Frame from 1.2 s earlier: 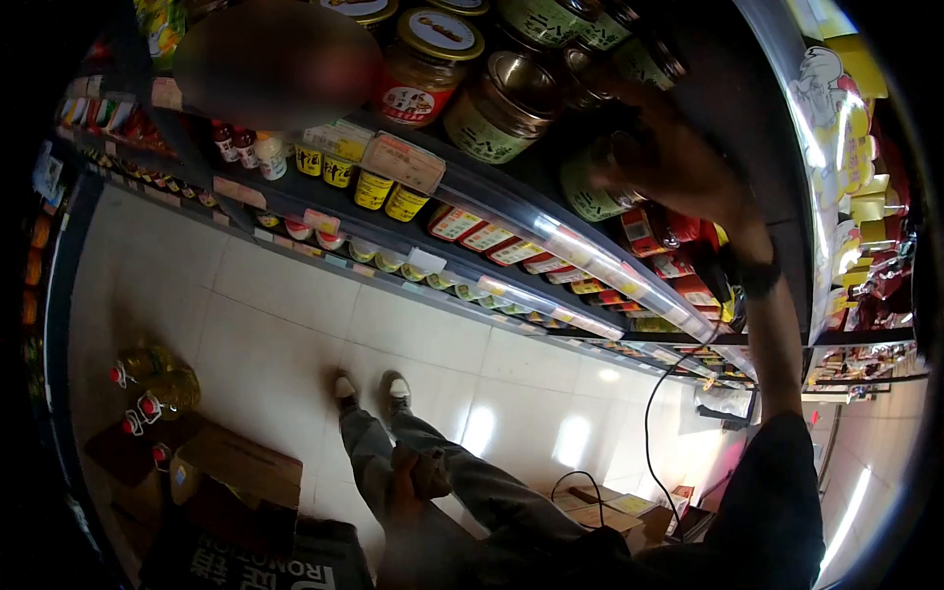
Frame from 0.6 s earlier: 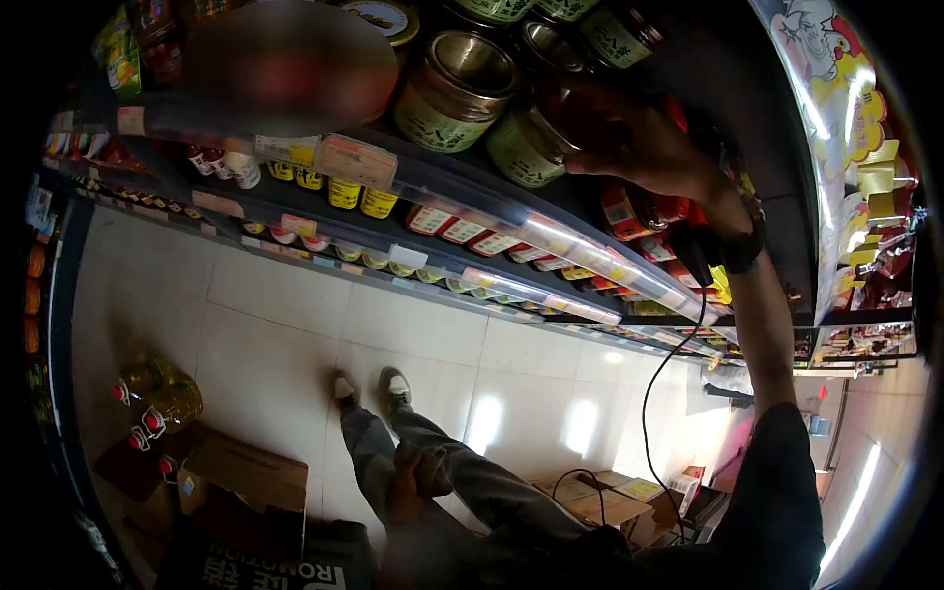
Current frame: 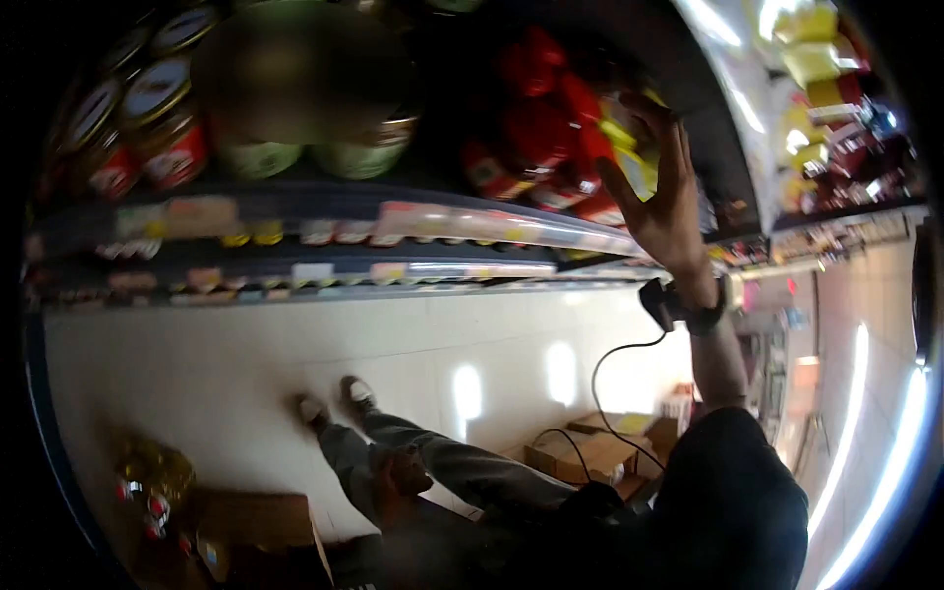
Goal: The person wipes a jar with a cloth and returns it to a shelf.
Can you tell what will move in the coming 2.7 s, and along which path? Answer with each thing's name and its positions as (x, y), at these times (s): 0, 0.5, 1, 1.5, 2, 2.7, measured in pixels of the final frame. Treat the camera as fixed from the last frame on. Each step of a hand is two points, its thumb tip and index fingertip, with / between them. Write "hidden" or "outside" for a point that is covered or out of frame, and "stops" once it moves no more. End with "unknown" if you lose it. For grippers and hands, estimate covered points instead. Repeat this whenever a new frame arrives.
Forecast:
green-label glass jar: hidden (661, 151) (671, 132) (478, 29) outside outside
left hand: (392, 459)/(403, 456) (405, 454)/(400, 442) (401, 450)/(401, 444) (394, 451)/(406, 450) (391, 466)/(392, 451) (401, 478)/(389, 462)
right hand: (606, 155)/(628, 94) (671, 167)/(680, 147) (675, 148)/(685, 125) (471, 48)/(494, 3) outside outside

